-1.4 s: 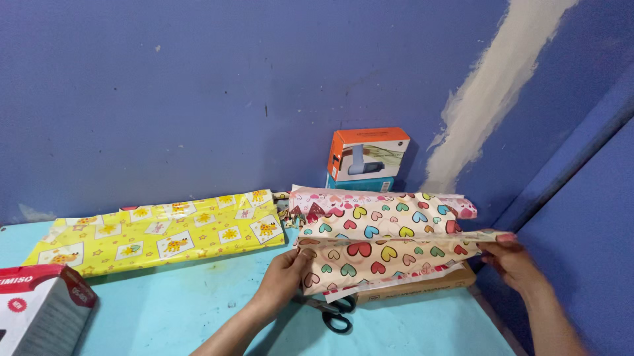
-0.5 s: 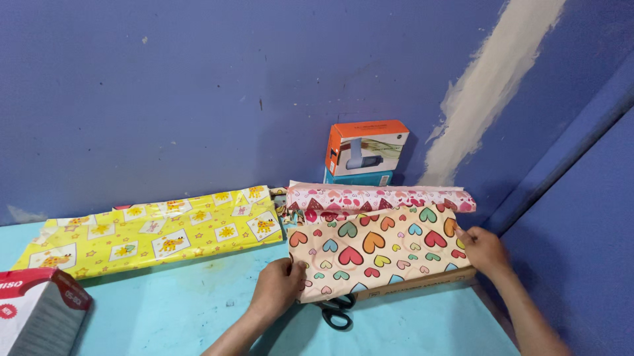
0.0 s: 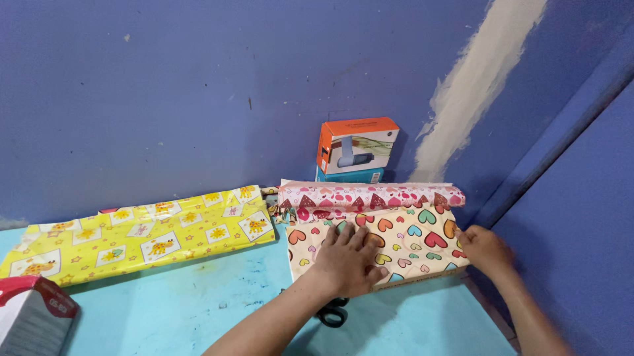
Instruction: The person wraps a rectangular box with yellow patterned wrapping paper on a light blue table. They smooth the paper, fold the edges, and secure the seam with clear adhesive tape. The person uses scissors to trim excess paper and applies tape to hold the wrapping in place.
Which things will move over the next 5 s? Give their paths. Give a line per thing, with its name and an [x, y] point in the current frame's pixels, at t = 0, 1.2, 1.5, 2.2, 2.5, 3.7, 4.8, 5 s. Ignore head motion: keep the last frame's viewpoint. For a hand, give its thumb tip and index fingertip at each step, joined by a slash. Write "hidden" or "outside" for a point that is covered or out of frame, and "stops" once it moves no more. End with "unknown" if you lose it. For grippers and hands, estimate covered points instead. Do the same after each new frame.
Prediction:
cream wrapping paper with colorful hearts: [381, 245] [373, 217] [370, 220] [326, 258] stops
yellow patterned wrapping paper with white back: [147, 233] [147, 233] [147, 233] [147, 233] [147, 233] [205, 236] [210, 330] [207, 327]
left hand: [387, 271]/[375, 239] [374, 255]/[360, 215] [367, 252]/[350, 216] [217, 275]/[204, 247] [174, 297]/[157, 275] [150, 284]/[169, 272] [149, 290]/[141, 310] [71, 307]/[62, 328]
right hand: [458, 234]/[467, 238] [387, 232]/[392, 212] [387, 230]/[394, 210] [299, 275]/[299, 239] [253, 268]/[243, 246] [296, 253]/[292, 249] [263, 302]/[264, 279] [296, 283]/[294, 262]

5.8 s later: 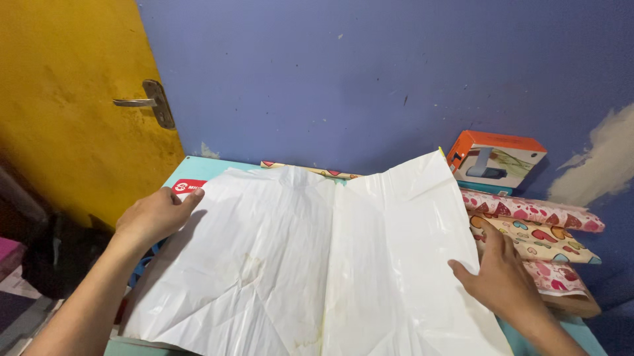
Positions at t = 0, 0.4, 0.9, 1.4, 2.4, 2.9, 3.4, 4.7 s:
yellow patterned wrapping paper with white back: [329, 262] [332, 263] [335, 266] [342, 257] [344, 262] [325, 262] [307, 260] [278, 239]
red and white speaker box: [184, 190] [184, 190] [184, 190] [184, 190] [184, 190] [184, 190] [184, 190] [114, 230]
left hand: [200, 196]/[177, 213] [210, 199]/[189, 191] [321, 268]/[314, 224] [323, 280]/[328, 212] [289, 268]/[312, 201] [268, 236]/[273, 164] [159, 226]/[146, 192] [73, 306]/[47, 219]
right hand: [452, 265]/[490, 225] [339, 251]/[349, 209] [306, 274]/[306, 235] [350, 265]/[363, 222] [408, 288]/[389, 217] [342, 260]/[338, 178] [224, 225]/[218, 186] [146, 167]/[180, 159]

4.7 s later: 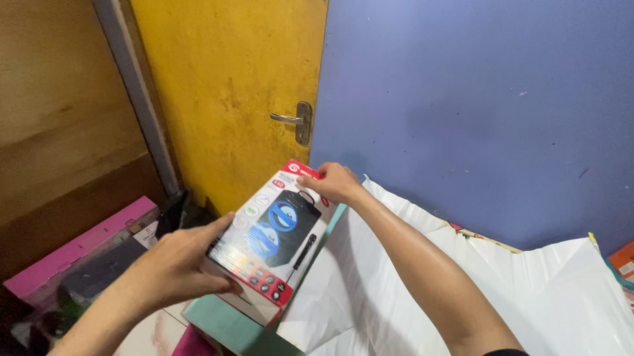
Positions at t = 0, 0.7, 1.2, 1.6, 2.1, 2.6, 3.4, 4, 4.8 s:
red and white speaker box: [272, 232] [357, 218] [449, 275] [465, 292] [469, 311] [471, 322] [472, 322] [462, 327] [469, 329]
left hand: [238, 291]/[236, 209] [325, 285]/[310, 200] [427, 345]/[407, 267] outside/[423, 287] outside/[426, 308] outside/[429, 321] [496, 249]/[496, 246] [493, 245]/[483, 245] [490, 248]/[488, 246]
right hand: [296, 182]/[318, 181] [374, 161]/[398, 150] [476, 205]/[493, 200] [489, 218]/[501, 219] [484, 237]/[498, 235] [485, 248]/[493, 248] [510, 257]/[509, 251] [502, 251]/[498, 255] [504, 256]/[502, 255]

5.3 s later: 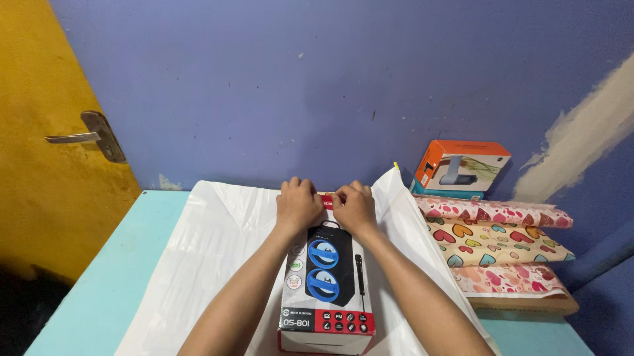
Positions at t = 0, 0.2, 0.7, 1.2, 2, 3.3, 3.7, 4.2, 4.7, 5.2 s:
red and white speaker box: [326, 272] [326, 272] [326, 273] [325, 273] [319, 274] [310, 272] [310, 269] [306, 270] [304, 272] [311, 272]
left hand: [314, 194]/[312, 194] [318, 193]/[314, 194] [320, 197]/[312, 196] [323, 201]/[319, 198] [264, 305]/[269, 256] [265, 323]/[271, 262] [268, 311]/[273, 263] [263, 308]/[273, 266] [262, 307]/[268, 269] [265, 315]/[271, 266]
right hand: [335, 197]/[337, 199] [333, 195]/[336, 198] [334, 199]/[335, 198] [333, 201]/[334, 196] [364, 270]/[364, 266] [340, 285]/[340, 279] [340, 281]/[339, 276] [340, 284]/[341, 273] [341, 284]/[342, 276] [345, 288]/[349, 281]

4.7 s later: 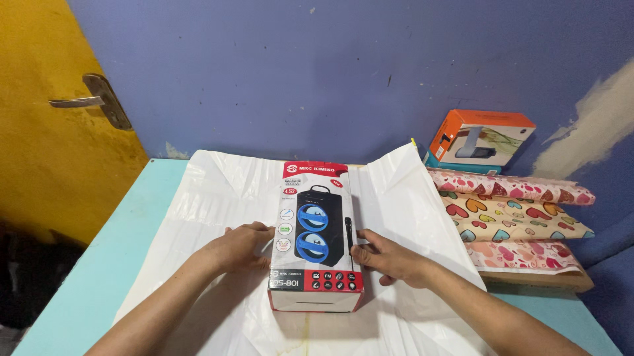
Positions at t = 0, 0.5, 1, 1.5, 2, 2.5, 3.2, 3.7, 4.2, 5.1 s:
yellow patterned wrapping paper with white back: [263, 277] [263, 277] [263, 277] [263, 277] [263, 277] [382, 271] [363, 252] [364, 244] [365, 236] [360, 233]
left hand: [274, 267]/[280, 233] [277, 273]/[282, 230] [280, 267]/[284, 226] [279, 266]/[285, 225] [270, 216]/[267, 199] [322, 252]/[310, 210] [332, 199]/[331, 205] [343, 176]/[339, 196] [342, 198]/[326, 204] [338, 200]/[322, 206]
right hand: [351, 247]/[352, 242] [355, 250]/[358, 246] [355, 242]/[354, 242] [357, 242]/[354, 243] [430, 232]/[447, 203] [440, 236]/[444, 214] [345, 206]/[344, 187] [342, 203]/[344, 187] [372, 201]/[373, 185] [355, 245]/[352, 193]

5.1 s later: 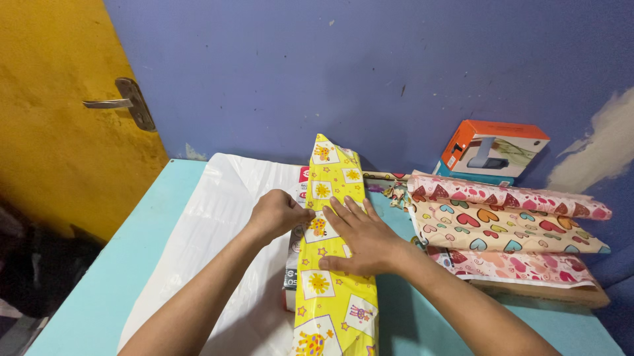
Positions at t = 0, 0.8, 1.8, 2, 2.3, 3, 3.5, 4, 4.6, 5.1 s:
left hand: [312, 216]/[296, 221] [302, 208]/[293, 199] [325, 180]/[308, 193] [320, 177]/[306, 191] [315, 176]/[307, 187] [301, 168]/[304, 192] [314, 183]/[307, 199] [316, 213]/[295, 203] [328, 214]/[293, 209] [294, 219]/[307, 226]
right hand: [322, 266]/[327, 209] [320, 267]/[325, 209] [318, 268]/[324, 210] [319, 268]/[324, 209] [319, 269]/[324, 210] [319, 270]/[323, 211] [319, 270]/[322, 211] [325, 254]/[332, 199] [384, 225]/[381, 215] [359, 237]/[359, 215]

